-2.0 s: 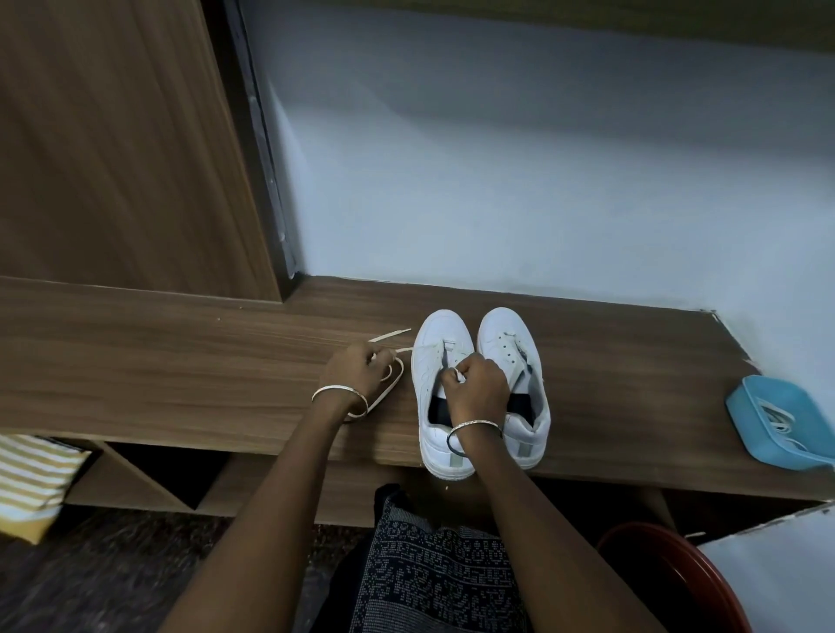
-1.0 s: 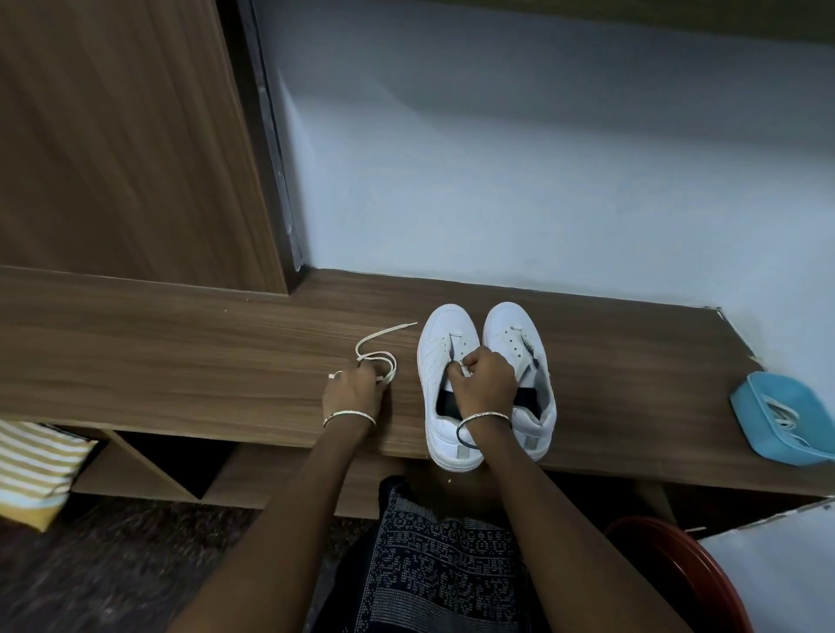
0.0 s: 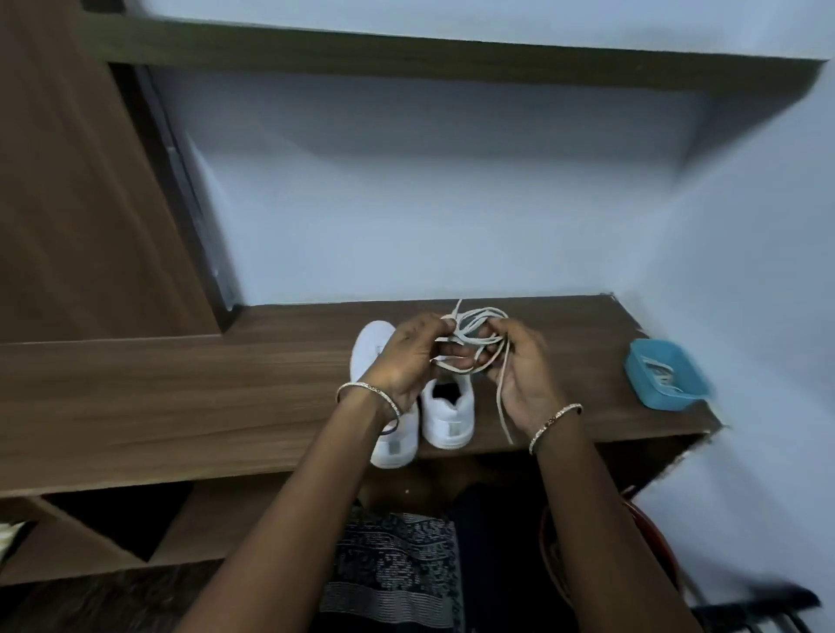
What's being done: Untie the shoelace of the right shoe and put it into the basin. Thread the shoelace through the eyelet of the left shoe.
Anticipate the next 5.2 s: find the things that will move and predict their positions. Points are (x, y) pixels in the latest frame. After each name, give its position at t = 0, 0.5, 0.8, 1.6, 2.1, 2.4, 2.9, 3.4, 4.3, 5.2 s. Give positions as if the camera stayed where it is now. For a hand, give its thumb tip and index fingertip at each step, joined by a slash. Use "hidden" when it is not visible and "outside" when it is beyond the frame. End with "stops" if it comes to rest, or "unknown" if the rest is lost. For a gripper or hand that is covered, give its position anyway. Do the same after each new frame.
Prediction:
white shoelace: (475, 332) (624, 422) (625, 497) (572, 567) stops
blue plastic container: (665, 375) (665, 375) (665, 375) (668, 374) (654, 371) (614, 366) (537, 374) (521, 384) stops
white shoelace: (660, 373) (660, 373) (660, 373) (660, 373) (660, 373) (660, 373) (660, 373) (660, 373) (516, 385) (518, 322)
left hand: (453, 327)/(453, 334) (633, 425)/(630, 427) (639, 493)/(641, 493) (640, 379)/(645, 365) (639, 395)/(642, 380) (605, 396)/(612, 374) (520, 397)/(530, 381) (499, 400)/(512, 393) (473, 371)/(490, 370) (417, 339)/(437, 356)
right hand: (488, 323)/(481, 331) (666, 405)/(646, 406) (673, 480)/(664, 489) (727, 394)/(720, 393) (695, 387)/(692, 384) (652, 385)/(642, 382) (566, 391)/(558, 389) (559, 392)/(562, 387) (529, 378)/(544, 378) (513, 335)/(516, 327)

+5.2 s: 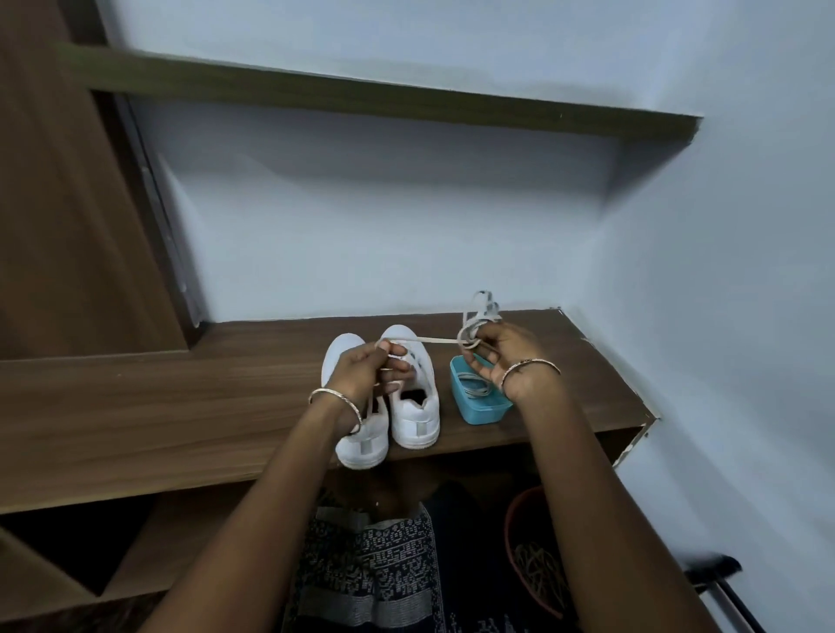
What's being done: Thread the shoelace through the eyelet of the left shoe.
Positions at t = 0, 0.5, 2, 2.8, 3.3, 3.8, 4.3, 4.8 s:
white shoelace: (475, 328) (450, 360) (364, 365) (379, 359) (410, 359) stops
left hand: (385, 341)/(403, 355) (281, 337)/(283, 348) (356, 344)/(355, 356) (357, 360)/(341, 362) (333, 364)/(334, 372) (333, 366)/(335, 382) (339, 355)/(341, 352) (303, 359)/(307, 359)
right hand: (469, 335)/(472, 328) (462, 361)/(464, 361) (357, 359)/(354, 344) (361, 355)/(361, 355) (353, 359)/(351, 362) (354, 359)/(352, 363) (343, 362)/(347, 360) (347, 362)/(348, 363)

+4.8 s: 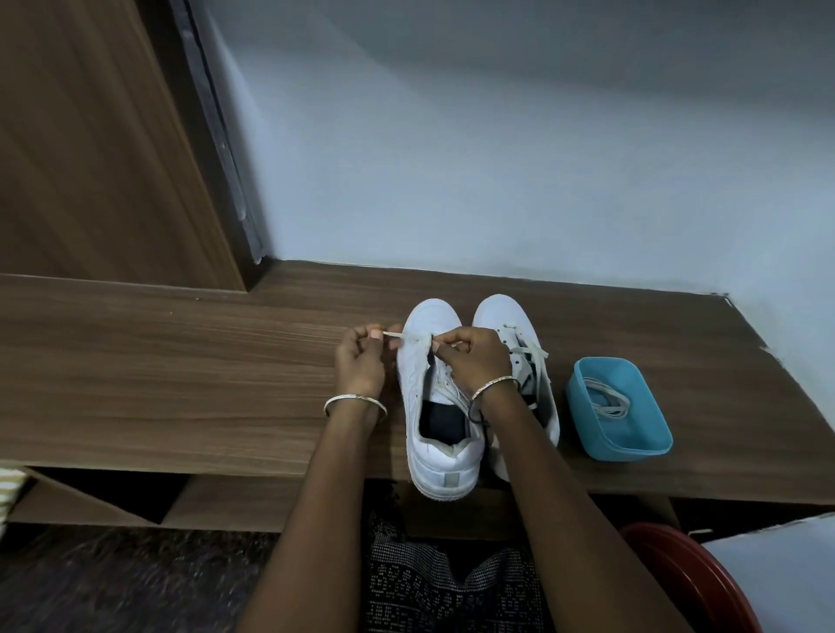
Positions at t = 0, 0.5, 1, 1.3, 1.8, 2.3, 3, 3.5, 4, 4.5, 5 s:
white shoelace: (514, 351) (396, 341) (393, 362) (414, 357) (401, 329) (382, 373) (427, 347) (416, 342) (462, 338) (494, 333) (521, 322)
left hand: (377, 332)/(382, 335) (267, 335)/(264, 330) (330, 333)/(330, 348) (355, 363)/(357, 396) (305, 234)/(314, 249) (329, 359)/(322, 383) (406, 350)/(397, 360) (344, 316)/(360, 329) (462, 361)/(460, 328) (424, 351)/(420, 364) (403, 337)/(410, 348)
right hand: (433, 343)/(434, 345) (471, 346)/(470, 348) (466, 348)/(464, 341) (480, 368)/(473, 356) (484, 360)/(480, 352) (478, 364)/(468, 354) (463, 357)/(460, 360) (468, 355)/(473, 342) (469, 356)/(468, 328) (587, 327)/(582, 324) (607, 321)/(611, 311)

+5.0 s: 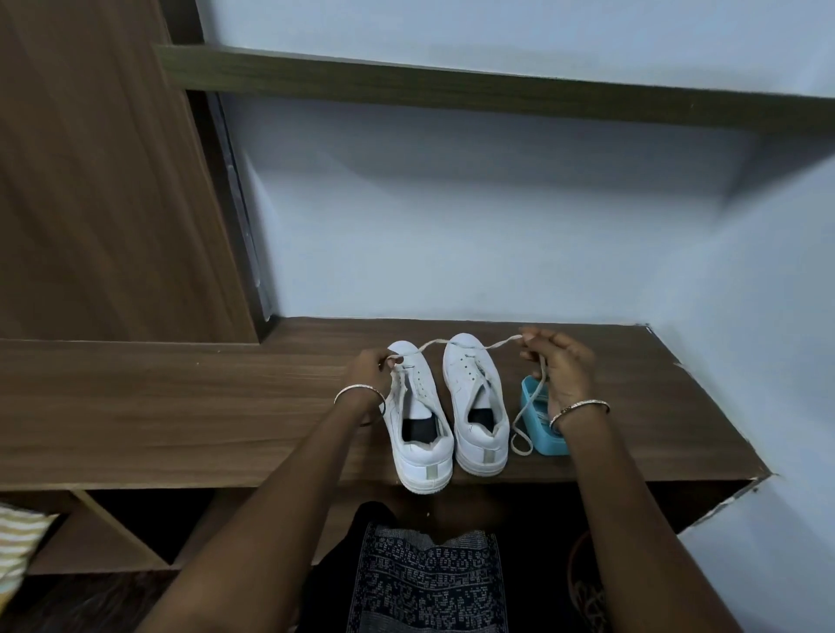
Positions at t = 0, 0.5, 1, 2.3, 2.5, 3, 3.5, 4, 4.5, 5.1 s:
white shoelace: (470, 346) (482, 356) (458, 339) (401, 385) (397, 386) (403, 386) (420, 383) stops
left hand: (387, 365)/(393, 373) (465, 362)/(469, 342) (406, 332)/(401, 332) (376, 351)/(395, 340) (385, 347)/(394, 342) (398, 363)/(405, 358) (404, 367)/(410, 357) (407, 360)/(406, 341) (408, 362)/(405, 333) (410, 374)/(403, 352)
right hand: (524, 339)/(525, 332) (491, 363)/(490, 344) (504, 360)/(511, 352) (443, 373)/(434, 377) (454, 361)/(444, 366) (402, 370)/(426, 376) (434, 368)/(448, 371) (433, 366)/(444, 378) (432, 365)/(430, 375) (428, 368)/(425, 373)

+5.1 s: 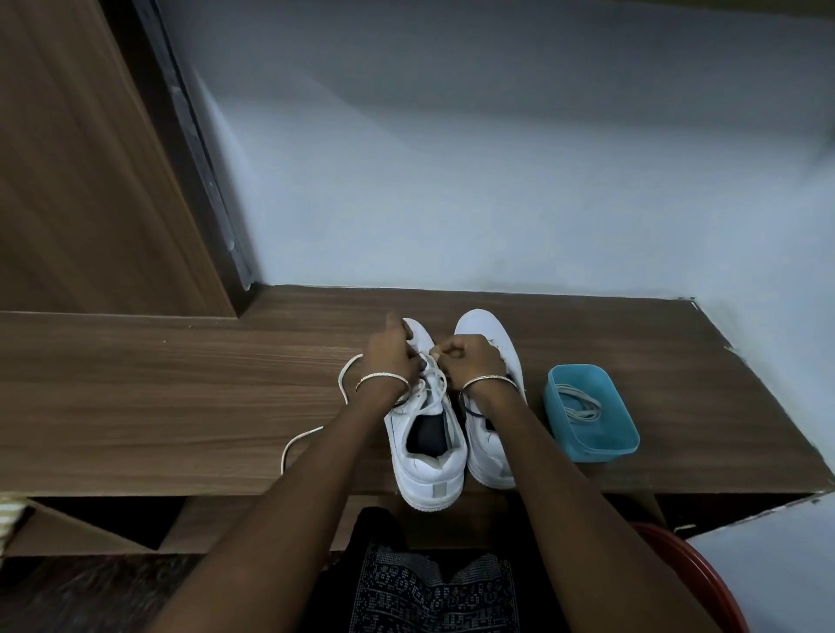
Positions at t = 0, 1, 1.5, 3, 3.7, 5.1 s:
white shoelace: (429, 376) (421, 360) (414, 362) (405, 368) (449, 349) (413, 356)
left hand: (413, 362)/(406, 336) (373, 370)/(371, 364) (378, 361)/(378, 359) (375, 360)/(376, 358) (387, 364)/(382, 369) (374, 348)/(374, 351)
right hand: (436, 356)/(431, 362) (524, 312)/(526, 313) (441, 357)/(438, 362) (441, 362)/(439, 365) (508, 329)/(500, 325) (440, 354)/(440, 353)

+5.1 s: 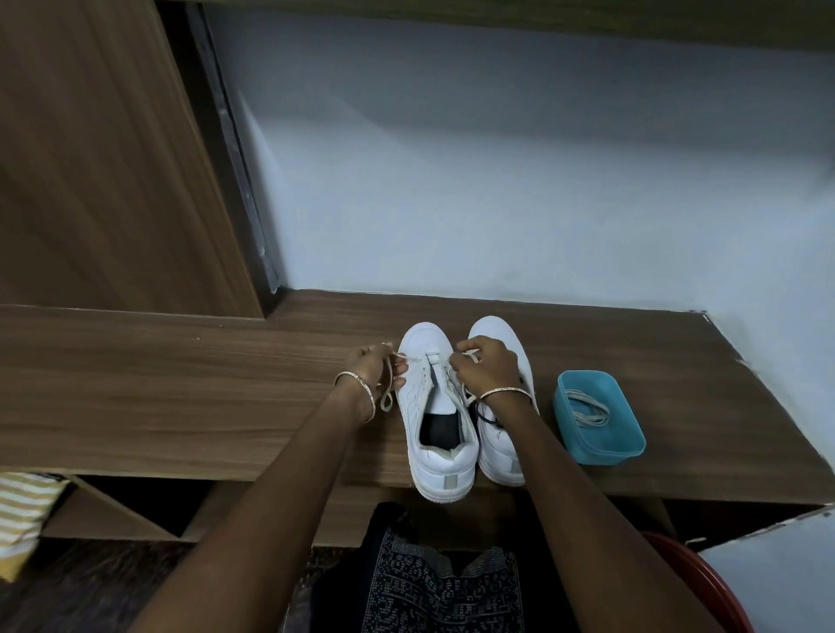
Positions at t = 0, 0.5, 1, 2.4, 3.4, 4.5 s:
white shoelace: (429, 358) (432, 360) (432, 359) (433, 363) (440, 272) (424, 345)
left hand: (392, 349)/(392, 351) (410, 356)/(405, 357) (407, 365)/(407, 373) (394, 326)/(391, 345) (449, 240)/(456, 245) (414, 279)/(419, 300)
right hand: (454, 356)/(455, 355) (457, 361)/(450, 365) (467, 366)/(455, 361) (493, 337)/(493, 334) (465, 224)/(454, 208) (488, 286)/(485, 282)

